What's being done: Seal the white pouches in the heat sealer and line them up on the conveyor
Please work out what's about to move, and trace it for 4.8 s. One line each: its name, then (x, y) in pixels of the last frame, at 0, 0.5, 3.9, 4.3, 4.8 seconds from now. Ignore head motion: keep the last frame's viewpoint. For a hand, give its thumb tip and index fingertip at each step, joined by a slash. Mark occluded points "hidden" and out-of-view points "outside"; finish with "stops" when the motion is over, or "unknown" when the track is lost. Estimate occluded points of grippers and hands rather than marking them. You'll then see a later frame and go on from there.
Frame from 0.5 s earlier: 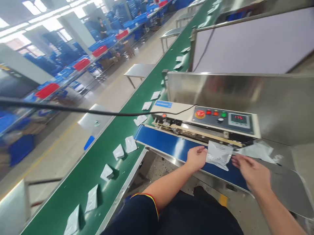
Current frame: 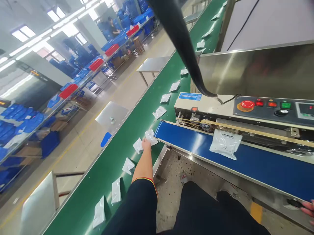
white pouch: (151, 137) (160, 126) (153, 123) stops
white pouch: hidden hidden (298, 168) (244, 150) (244, 150)
left hand: (147, 136)/(148, 136) (153, 128)/(155, 127) (304, 153)/(294, 160) (224, 143)/(222, 145) (157, 161)/(160, 163)

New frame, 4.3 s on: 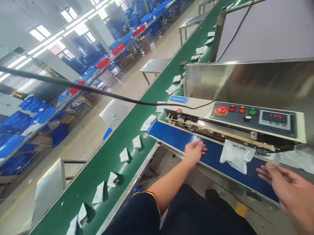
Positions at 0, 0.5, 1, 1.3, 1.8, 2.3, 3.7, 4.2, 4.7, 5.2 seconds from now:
bunch of white pouches: (137, 142) (137, 142) (142, 129) (141, 138) (134, 144) (136, 149) (312, 149) (311, 152) stops
white pouch: (99, 193) (99, 193) (99, 193) (97, 174) (93, 176) (103, 172) outside outside outside (270, 160)
left hand: (204, 142)/(203, 143) (147, 154)/(151, 156) (129, 186)/(131, 187) (127, 175)/(130, 177) (119, 174)/(120, 175) (128, 170)/(128, 176) (311, 142)/(294, 143) outside (283, 170)/(279, 175) (248, 147)/(246, 154)
right hand: (258, 164)/(261, 164) (154, 132)/(156, 131) (151, 124)/(153, 124) (149, 136)/(149, 131) (138, 146)/(139, 139) (142, 148)/(141, 146) (304, 150)/(304, 146) outside (304, 182)/(290, 183) (263, 155)/(265, 163)

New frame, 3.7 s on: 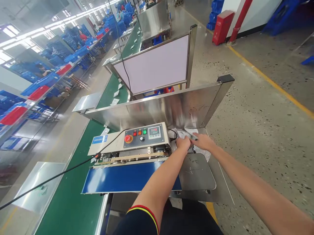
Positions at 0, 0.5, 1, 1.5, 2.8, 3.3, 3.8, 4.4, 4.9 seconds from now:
bunch of white pouches: (193, 136) (189, 142) (189, 142) (189, 142) hidden hidden hidden hidden hidden
white pouch: (183, 136) (184, 183) (169, 185) (164, 171) (106, 174) (106, 174) hidden hidden hidden
white pouch: hidden hidden hidden hidden (187, 160) (163, 161) (108, 167) stops
white pouch: hidden hidden hidden hidden hidden (178, 147) (193, 171) (184, 165) (87, 183)
left hand: (188, 135)/(186, 137) (187, 173)/(189, 164) (176, 169)/(180, 172) (163, 159)/(166, 164) (171, 159)/(171, 170) (148, 173)/(152, 169) (187, 164)/(189, 158) (173, 157)/(174, 162) (135, 176)/(138, 175)
right hand: (190, 140)/(191, 135) (193, 172)/(186, 161) (183, 174)/(186, 174) (169, 161)/(175, 165) (180, 160)/(188, 156) unknown

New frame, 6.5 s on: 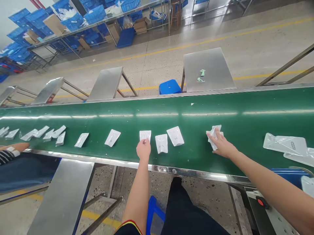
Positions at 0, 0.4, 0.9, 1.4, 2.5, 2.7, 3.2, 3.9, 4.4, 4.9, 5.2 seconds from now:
bunch of white pouches: (215, 136) (196, 124) (186, 130) outside hidden hidden hidden hidden hidden hidden hidden
white pouch: (145, 136) (151, 136) (179, 142) hidden hidden hidden hidden hidden hidden hidden hidden
white pouch: (161, 144) (161, 144) (180, 147) hidden hidden hidden hidden hidden hidden hidden hidden
left hand: (146, 138)/(143, 138) (153, 136)/(151, 138) (175, 142)/(173, 144) unknown
right hand: (210, 148)/(208, 133) (196, 127)/(194, 122) (190, 137)/(185, 132) outside/(275, 234) unknown

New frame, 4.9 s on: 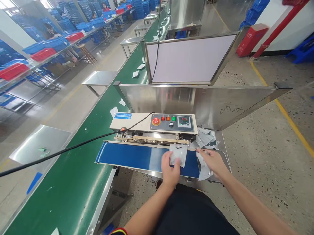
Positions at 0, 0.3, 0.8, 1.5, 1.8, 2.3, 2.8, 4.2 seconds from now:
white pouch: (178, 155) (135, 135) (135, 135) (135, 135) (135, 135) (135, 135) (135, 135) hidden
white pouch: (205, 168) (200, 159) (201, 157) (166, 151) (166, 151) (166, 151) (166, 151) hidden
white pouch: hidden hidden hidden (202, 132) (212, 149) (200, 163) (188, 155) (113, 143)
left hand: (181, 158)/(178, 152) (196, 156)/(198, 160) (192, 148)/(191, 158) (192, 154)/(192, 151) (213, 148)/(213, 146) (198, 152)/(199, 158) (184, 145)/(184, 151) (196, 153)/(196, 161)
right hand: (195, 148)/(196, 153) (207, 151)/(202, 150) (205, 152)/(206, 156) (211, 127)/(208, 128) (223, 143)/(217, 142) (210, 159)/(209, 162) (193, 150)/(195, 153) (210, 158)/(209, 161)

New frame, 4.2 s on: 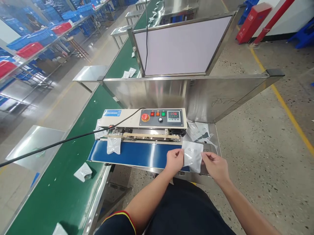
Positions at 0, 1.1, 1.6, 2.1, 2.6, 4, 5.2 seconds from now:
white pouch: (192, 156) (145, 156) (145, 156) (145, 156) hidden hidden hidden
white pouch: (83, 172) (83, 172) (89, 164) (70, 201) (133, 212) (185, 161) (186, 149)
white pouch: (60, 230) (60, 230) (60, 230) (64, 216) (113, 186) (162, 151) (109, 137)
left hand: (186, 148)/(186, 155) (109, 185)/(116, 184) (78, 230)/(87, 225) (80, 200)/(83, 203) (130, 171)/(134, 173) (167, 149)/(165, 145) (180, 141)/(180, 149)
right hand: (199, 152)/(199, 154) (123, 181)/(127, 177) (100, 165)/(100, 160) (90, 189)/(88, 189) (142, 178)/(138, 173) (185, 145)/(183, 146) (192, 146)/(192, 150)

